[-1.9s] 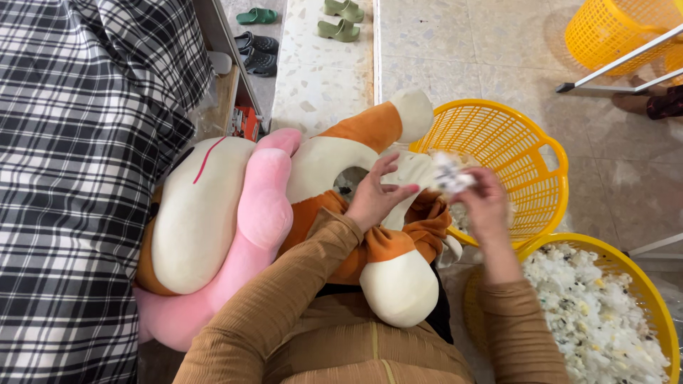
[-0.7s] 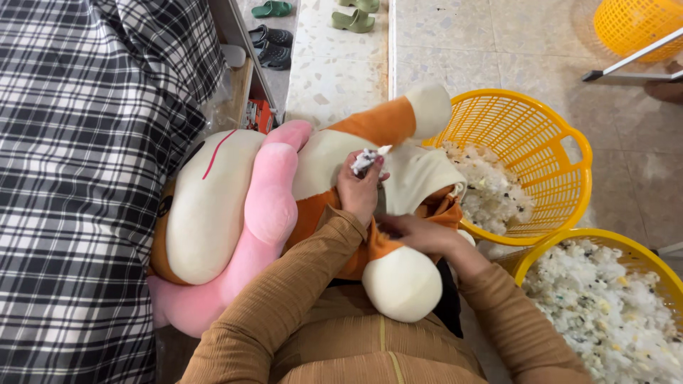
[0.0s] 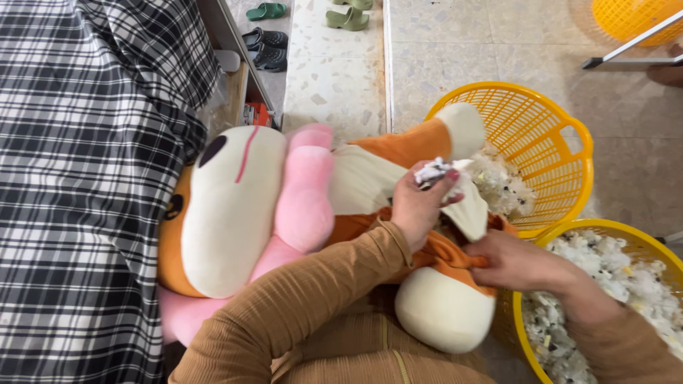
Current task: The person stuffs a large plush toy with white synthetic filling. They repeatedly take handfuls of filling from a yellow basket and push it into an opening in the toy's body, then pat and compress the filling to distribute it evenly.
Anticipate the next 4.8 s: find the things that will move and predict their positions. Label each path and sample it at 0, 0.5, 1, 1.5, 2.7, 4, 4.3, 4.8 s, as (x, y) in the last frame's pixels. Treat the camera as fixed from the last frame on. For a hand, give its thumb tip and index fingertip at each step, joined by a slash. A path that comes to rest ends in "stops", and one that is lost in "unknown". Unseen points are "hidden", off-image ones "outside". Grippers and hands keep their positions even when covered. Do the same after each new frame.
clump of white filling: (434, 172) (407, 186) (411, 196) (459, 171) (422, 183) hidden hidden hidden
clump of white filling: hidden hidden hidden hidden hidden hidden (411, 220) (429, 181)
left hand: (453, 176)/(448, 169) (419, 196)/(416, 188) (409, 188)/(416, 187) (417, 184)/(425, 177) (423, 191)/(417, 169) (406, 210)/(404, 204) (394, 212)/(396, 194) (421, 195)/(422, 163)
right hand: (479, 279)/(484, 272) (415, 257)/(411, 232) (420, 220)/(426, 188) (466, 177)/(468, 170) (430, 196)/(425, 178) (414, 226)/(417, 199) (412, 234)/(410, 207) (430, 193)/(427, 178)

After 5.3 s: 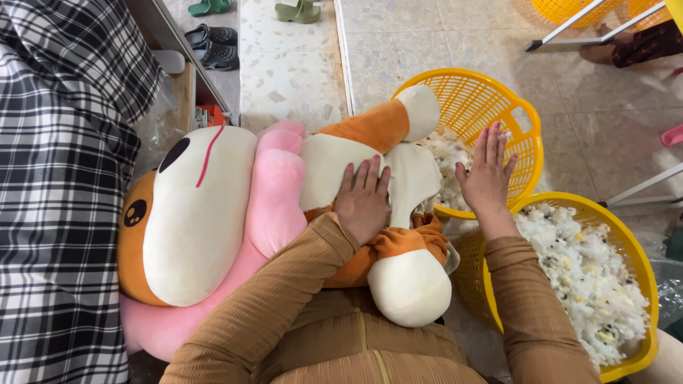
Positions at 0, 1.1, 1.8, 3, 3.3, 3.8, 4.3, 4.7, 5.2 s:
clump of white filling: hidden hidden hidden (378, 182) (381, 165) (451, 153) hidden hidden hidden
small heap of white filling: (450, 169) (450, 169) (450, 169) (450, 169) (450, 169) (450, 169) (450, 169) (450, 169) (469, 145)
left hand: (388, 209)/(385, 167) (365, 193)/(360, 174) (360, 189)/(356, 165) (368, 182)/(377, 171) (384, 175)/(377, 153) (407, 150)/(425, 141) (453, 151)/(484, 126) (416, 177)/(420, 173) (391, 191)/(405, 167)
right hand: (456, 165)/(486, 127) (372, 222)/(368, 204) (378, 203)/(372, 192) (451, 166)/(467, 129) (404, 189)/(412, 149) (466, 160)/(469, 153) (480, 179)/(496, 148) (441, 199)/(437, 191) (432, 168)/(430, 158)

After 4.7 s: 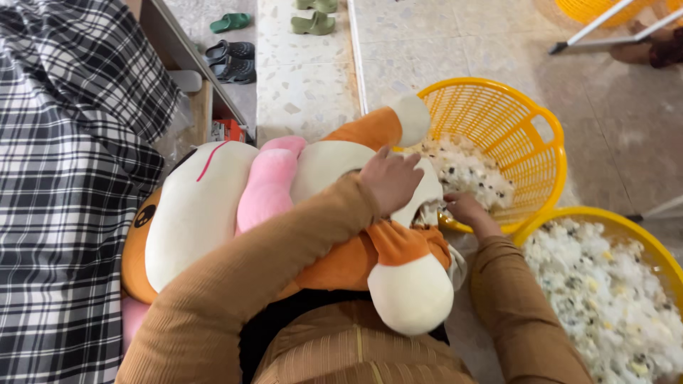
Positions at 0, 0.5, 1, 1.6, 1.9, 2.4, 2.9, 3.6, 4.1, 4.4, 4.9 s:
orange and white plush toy with pink scarf: (283, 229) (273, 218) (268, 226) (292, 226) (294, 221) (297, 220) (297, 219) (298, 216) (285, 226) stops
small heap of white filling: (467, 173) (462, 148) (462, 168) stops
clump of white filling: hidden hidden hidden hidden (382, 192) (461, 156) hidden hidden hidden hidden hidden
left hand: (407, 185)/(412, 180) (379, 201)/(393, 177) (368, 198)/(374, 165) (373, 208)/(380, 175) (373, 203)/(377, 187) (368, 201)/(363, 179) (371, 199)/(373, 178) (385, 187)/(385, 185) (377, 219)/(373, 173) (374, 230)/(373, 180) (347, 210)/(348, 193)
right hand: (444, 202)/(440, 194) (434, 170)/(432, 161) (434, 158)/(445, 127) (358, 212)/(353, 199) (381, 202)/(378, 191) (451, 164)/(457, 148) (430, 187)/(438, 163) (410, 187)/(403, 177) (414, 169)/(415, 155) (456, 161)/(473, 131) (364, 229)/(355, 210)

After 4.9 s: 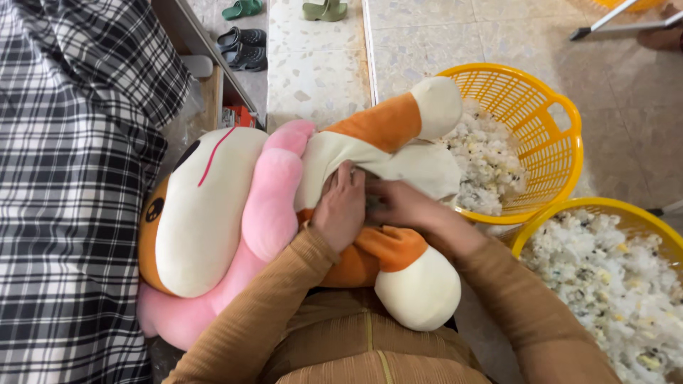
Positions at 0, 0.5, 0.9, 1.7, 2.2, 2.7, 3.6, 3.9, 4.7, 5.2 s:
orange and white plush toy with pink scarf: (292, 213) (295, 211) (289, 213) (289, 209) (297, 204) (298, 202) (298, 202) (300, 204) (292, 204) (295, 199)
clump of white filling: hidden hidden (386, 196) (404, 175) (388, 173) (418, 165) hidden hidden hidden hidden
left hand: (356, 195)/(357, 178) (365, 202)/(364, 174) (367, 196)/(363, 157) (375, 224)/(363, 152) (394, 195)/(381, 146) (387, 166)/(377, 148) (429, 128)/(424, 105) (416, 132)/(416, 117) (357, 163)/(373, 162) (388, 173)/(393, 167)
right hand: (372, 215)/(363, 196) (374, 218)/(377, 203) (396, 196)/(391, 190) (420, 173)/(418, 163) (402, 179)/(399, 167) (422, 171)/(421, 154) (431, 201)/(435, 169) (413, 279)/(411, 260) (373, 200)/(372, 190) (393, 197)/(392, 186)

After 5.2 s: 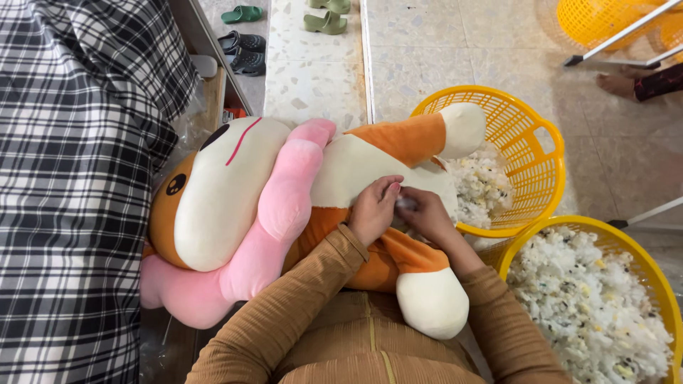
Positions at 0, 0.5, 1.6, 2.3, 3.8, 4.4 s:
clump of white filling: (403, 201) (412, 187) (395, 176) (486, 163) hidden hidden
clump of white filling: hidden hidden hidden hidden (409, 191) (402, 178)
left hand: (396, 186)/(401, 180) (402, 192)/(404, 186) (394, 193)/(397, 168) (414, 215)/(408, 173) (392, 211)/(385, 165) (405, 188)/(408, 174)
right hand: (397, 209)/(396, 199) (416, 193)/(411, 178) (414, 198)/(415, 160) (486, 170)/(493, 163) (402, 203)/(401, 191) (425, 189)/(427, 158)

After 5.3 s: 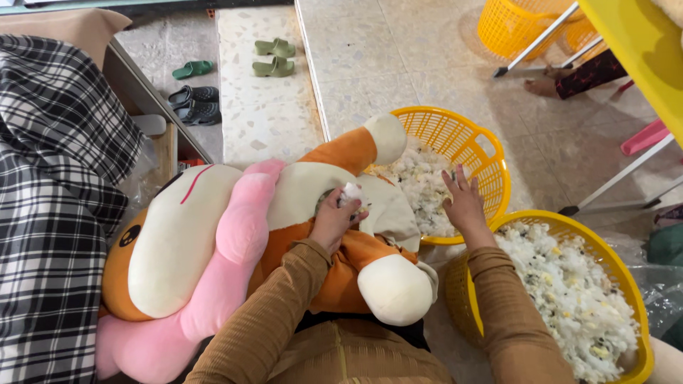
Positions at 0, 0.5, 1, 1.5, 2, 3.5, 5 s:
orange and white plush toy with pink scarf: (260, 243) (260, 243) (260, 243) (260, 243) (260, 243) (249, 238) (249, 235)
left hand: (358, 202)/(357, 189) (361, 202)/(355, 181) (343, 199)/(346, 191) (347, 203)/(349, 195) (351, 209)/(352, 195) (338, 213)/(332, 185) (325, 241)/(302, 183)
right hand: (444, 199)/(442, 172) (369, 219)/(356, 176) (366, 198)/(358, 180) (386, 192)/(385, 183) (421, 209)/(427, 177) (347, 214)/(339, 204) (358, 221)/(357, 214)

